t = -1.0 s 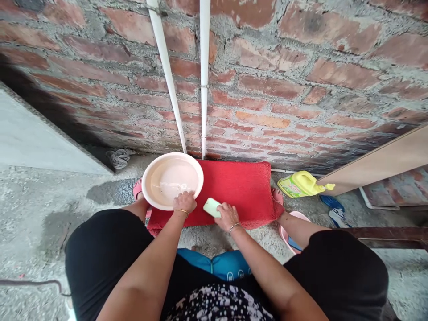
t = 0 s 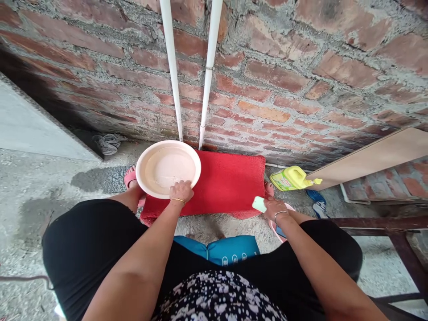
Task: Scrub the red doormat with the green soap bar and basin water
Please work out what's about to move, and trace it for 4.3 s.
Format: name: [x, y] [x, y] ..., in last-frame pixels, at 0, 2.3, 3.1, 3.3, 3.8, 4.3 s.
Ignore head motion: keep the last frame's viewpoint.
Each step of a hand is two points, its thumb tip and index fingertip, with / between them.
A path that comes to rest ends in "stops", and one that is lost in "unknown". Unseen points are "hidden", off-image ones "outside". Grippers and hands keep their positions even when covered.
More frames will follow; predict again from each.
light green soap bar: [260, 204] [261, 193] [266, 191] [273, 197] [199, 206] [201, 196]
right hand: [263, 213]/[261, 204] [260, 202]/[266, 197] [261, 196]/[268, 194] [267, 199]/[273, 200] [205, 215]/[203, 205] [203, 206]/[206, 197]

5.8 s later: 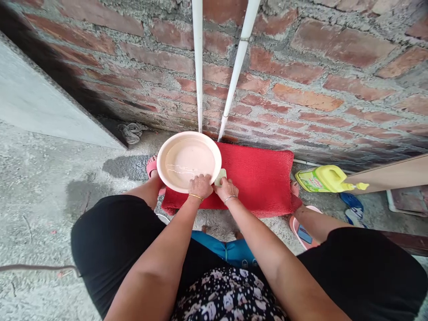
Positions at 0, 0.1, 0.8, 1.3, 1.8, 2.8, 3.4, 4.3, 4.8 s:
light green soap bar: [221, 177] [234, 176] [243, 170] [230, 186] [268, 188] [219, 209] [226, 206] [253, 195] [224, 183]
right hand: [214, 185]/[221, 182] [229, 185]/[236, 182] [239, 180]/[245, 178] [231, 195]/[235, 191] [261, 197]/[266, 197] [229, 221]/[228, 213] [235, 218]/[234, 210] [254, 206]/[257, 200] [225, 193]/[229, 185]

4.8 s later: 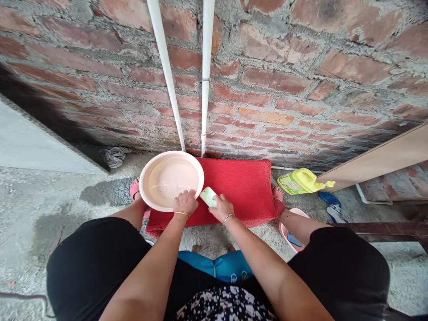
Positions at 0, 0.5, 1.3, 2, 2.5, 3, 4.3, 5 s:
light green soap bar: [209, 197] [233, 197] [271, 196] [222, 176] [237, 174] [230, 163] hidden [273, 205]

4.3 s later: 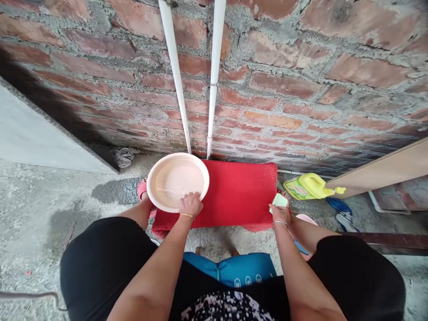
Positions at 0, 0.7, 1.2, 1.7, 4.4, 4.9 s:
light green soap bar: hidden [280, 211] [224, 195] [276, 204] [227, 184] [237, 186]
left hand: [197, 199]/[198, 197] [197, 200]/[199, 196] [198, 199]/[199, 196] [198, 199]/[199, 196] [202, 201]/[201, 189] [202, 200]/[202, 190]

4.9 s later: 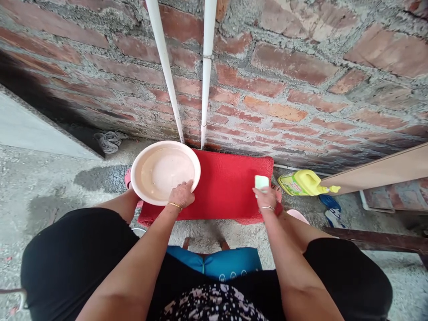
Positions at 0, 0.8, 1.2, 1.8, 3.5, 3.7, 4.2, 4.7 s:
light green soap bar: [230, 180] [246, 185] [252, 191] [220, 187] hidden hidden hidden [241, 167]
left hand: [191, 194]/[192, 182] [190, 192]/[193, 183] [190, 192]/[193, 182] [190, 192]/[193, 183] [199, 199]/[196, 191] [200, 198]/[199, 190] unknown

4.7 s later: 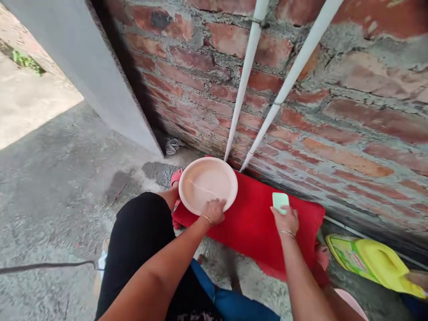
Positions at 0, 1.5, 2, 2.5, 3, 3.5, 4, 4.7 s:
light green soap bar: [281, 202] [294, 217] [233, 223] [311, 261] [285, 263] [240, 240] [262, 253] [272, 254]
right hand: [271, 206]/[278, 205] [287, 222]/[294, 225] [231, 236]/[236, 229] [299, 263]/[307, 270] [281, 280]/[289, 274] [239, 257]/[244, 249] [258, 268]/[263, 261] [267, 268]/[273, 263]

